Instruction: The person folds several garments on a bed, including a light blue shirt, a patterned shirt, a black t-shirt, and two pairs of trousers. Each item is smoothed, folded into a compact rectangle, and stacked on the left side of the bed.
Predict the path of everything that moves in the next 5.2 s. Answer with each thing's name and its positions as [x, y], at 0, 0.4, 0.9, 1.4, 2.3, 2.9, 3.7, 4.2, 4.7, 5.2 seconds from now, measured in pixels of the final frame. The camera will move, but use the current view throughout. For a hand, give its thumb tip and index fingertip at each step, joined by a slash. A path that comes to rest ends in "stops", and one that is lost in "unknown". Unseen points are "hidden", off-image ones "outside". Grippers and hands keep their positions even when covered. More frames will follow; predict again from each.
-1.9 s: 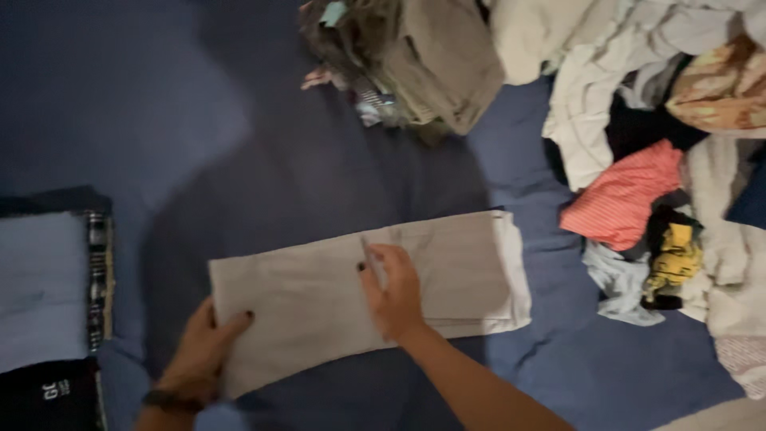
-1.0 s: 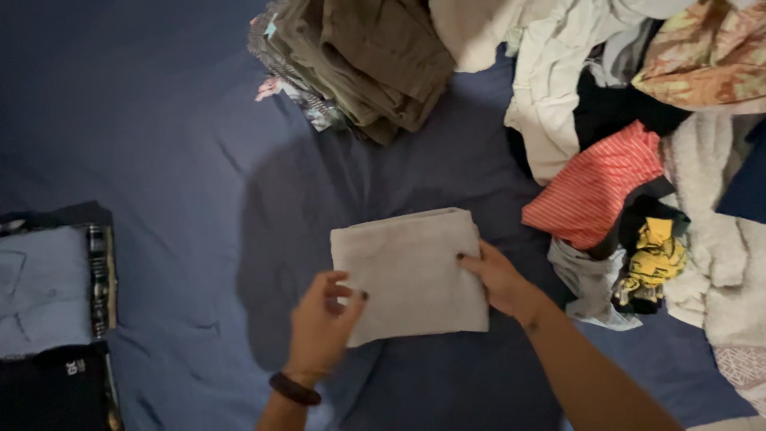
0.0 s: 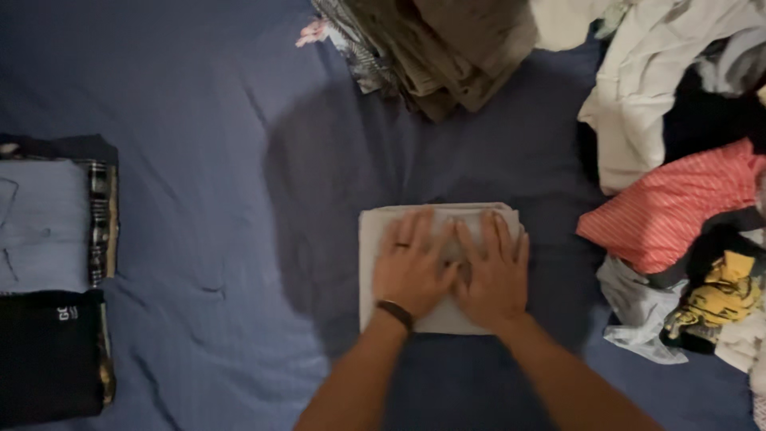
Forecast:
light grey t-shirt: [440, 268] [425, 274] [383, 311] [257, 342] [316, 323] outside outside outside hidden hidden
left hand: [457, 265]/[451, 222] [385, 253]/[345, 210] [391, 282]/[383, 246] [359, 392]/[368, 364] [325, 315]/[323, 308] outside outside [30, 399]/outside [222, 314]/[186, 280] [370, 193]/[314, 143]
right hand: [452, 272]/[462, 227] [452, 267]/[468, 222] [459, 249]/[454, 238] [401, 241]/[373, 259] [412, 282]/[418, 273] [135, 372]/[173, 316] [69, 346]/[80, 322] outside/[37, 413] [297, 324]/[287, 291] [587, 132]/[617, 64]

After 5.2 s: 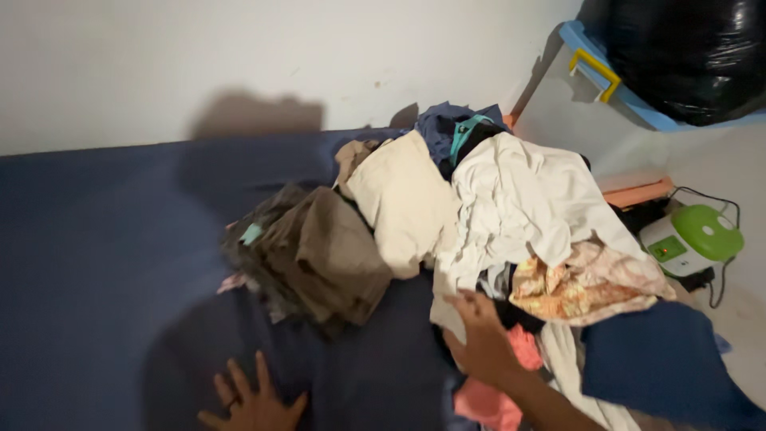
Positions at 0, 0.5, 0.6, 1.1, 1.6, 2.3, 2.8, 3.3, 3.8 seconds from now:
beige shorts: [403, 201] [403, 201] [403, 201] [411, 197] [359, 222] [351, 243] [351, 243] [357, 347] outside
left hand: [304, 399]/[256, 358] [309, 401]/[264, 360] [311, 401]/[265, 363] [315, 398]/[269, 362] [318, 385]/[273, 359] [320, 385]/[275, 349] [318, 372]/[273, 341] [370, 408]/[328, 348] outside
right hand: [445, 332]/[447, 296] [426, 200]/[433, 170] [396, 209]/[401, 187] [379, 194]/[384, 165] [356, 238]/[362, 217] [384, 235]/[387, 226] [358, 274]/[361, 234] [385, 353]/[378, 336] outside

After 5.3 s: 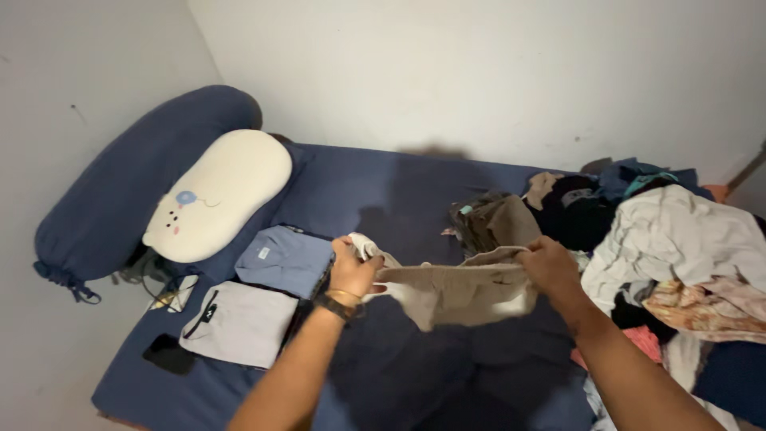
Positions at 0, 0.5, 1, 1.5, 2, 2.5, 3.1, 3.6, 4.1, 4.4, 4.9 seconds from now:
beige shorts: [449, 287] [449, 294] [456, 258] [458, 283] [474, 254] [496, 314] [527, 295] [513, 322] [517, 312] [520, 311] [532, 321]
left hand: [381, 259]/[356, 240] [366, 253]/[366, 243] [337, 228]/[334, 218] [357, 227]/[362, 221] [370, 231]/[375, 221] [422, 304]/[446, 267] [500, 304]/[505, 291] [479, 317]/[485, 303] [403, 238]/[407, 243] [374, 224]/[379, 228] [498, 304]/[505, 286]
right hand: [523, 257]/[527, 252] [541, 248]/[541, 251] [588, 224]/[574, 221] [574, 233]/[565, 228] [579, 252]/[576, 238] [550, 231]/[543, 219] [567, 233]/[555, 220] [556, 244]/[553, 231] [553, 251]/[549, 239] [553, 250]/[546, 238] [554, 256]/[541, 238]

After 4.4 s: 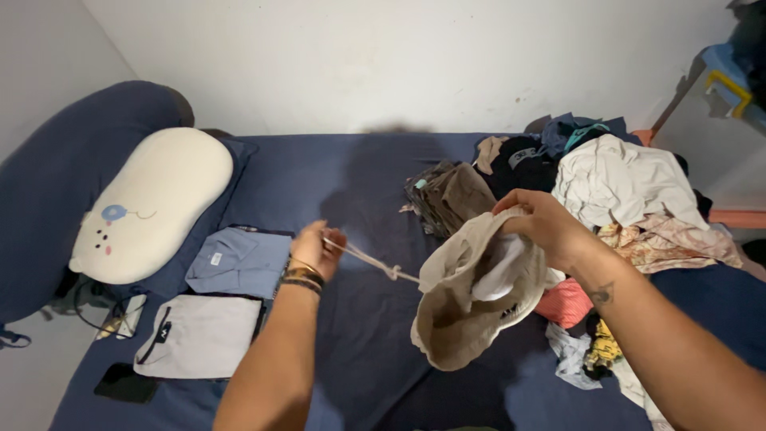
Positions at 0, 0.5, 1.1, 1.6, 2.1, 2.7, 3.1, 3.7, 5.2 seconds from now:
beige shorts: [479, 290] [488, 299] [484, 262] [431, 239] [427, 243] [427, 240] [411, 317] [450, 237] [414, 329]
left hand: [326, 221]/[334, 224] [454, 287]/[461, 268] [450, 319]/[448, 290] [355, 230]/[357, 221] [318, 210]/[309, 197] [288, 229]/[295, 213] [399, 201]/[396, 203] [397, 244]/[382, 217] [380, 303]/[378, 300]
right hand: [501, 225]/[495, 214] [500, 232]/[487, 215] [510, 192]/[503, 177] [556, 191]/[538, 196] [536, 201]/[542, 191] [572, 215]/[562, 188] [458, 223]/[440, 211] [461, 200]/[459, 187] [454, 321]/[454, 319]

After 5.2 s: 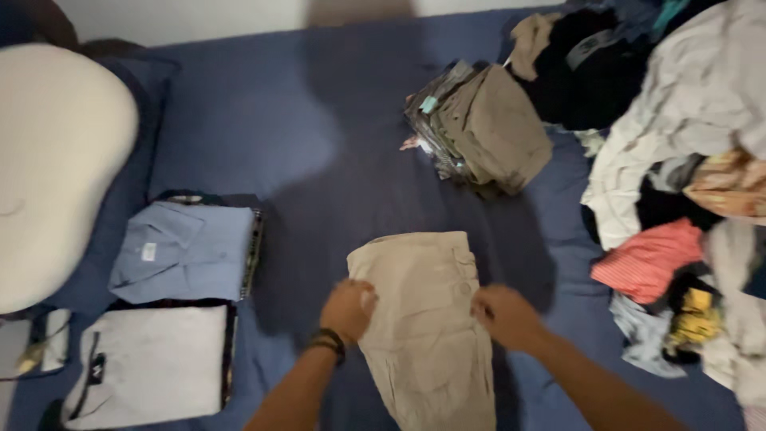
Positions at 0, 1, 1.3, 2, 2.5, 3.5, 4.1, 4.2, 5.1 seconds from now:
beige shorts: [425, 329] [425, 299] [426, 297] [427, 299] [424, 306] [449, 340] [435, 234] [429, 251] [434, 285]
left hand: [376, 299]/[372, 291] [371, 269]/[369, 261] [359, 285]/[357, 275] [366, 276]/[362, 276] [347, 286]/[338, 285] [270, 297]/[241, 264] [319, 284]/[333, 250] [331, 320]/[349, 301] [360, 260]/[365, 256]
right hand: [478, 313]/[477, 308] [469, 246]/[462, 233] [485, 277]/[478, 261] [469, 263]/[464, 254] [512, 271]/[499, 255] [657, 245]/[653, 199] [553, 281]/[526, 244] [535, 323]/[515, 299] [519, 260]/[510, 261]

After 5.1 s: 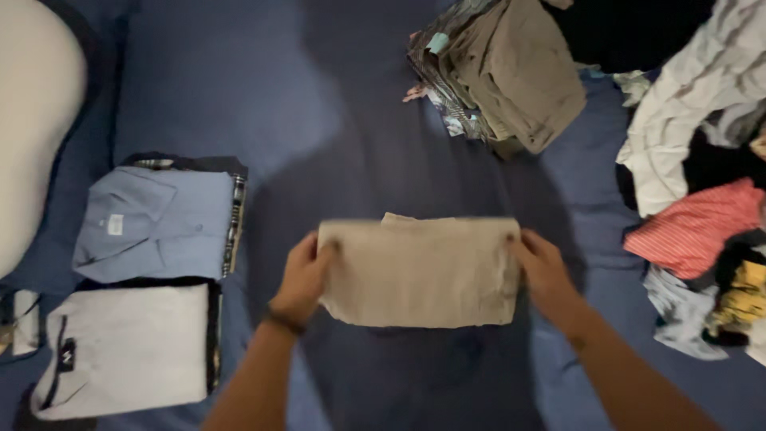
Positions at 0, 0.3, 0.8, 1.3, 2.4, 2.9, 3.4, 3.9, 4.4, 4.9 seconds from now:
beige shorts: [419, 272] [422, 258] [418, 259] [417, 254] [423, 248] [422, 252] [417, 274] [411, 280] [321, 220] [199, 131]
left hand: [335, 251]/[341, 245] [344, 210]/[343, 214] [309, 250]/[308, 249] [347, 305]/[349, 295] [370, 243]/[344, 215] [353, 268]/[322, 248] [354, 297]/[357, 314] [353, 301]/[354, 299] [216, 217]/[223, 201] [138, 162]/[108, 144]
right hand: [511, 244]/[502, 243] [495, 211]/[496, 218] [514, 239]/[519, 236] [512, 267]/[512, 271] [448, 231]/[463, 194] [475, 254]/[496, 221] [480, 280]/[490, 301] [478, 310]/[481, 288] [389, 207]/[389, 217] [243, 146]/[255, 140]

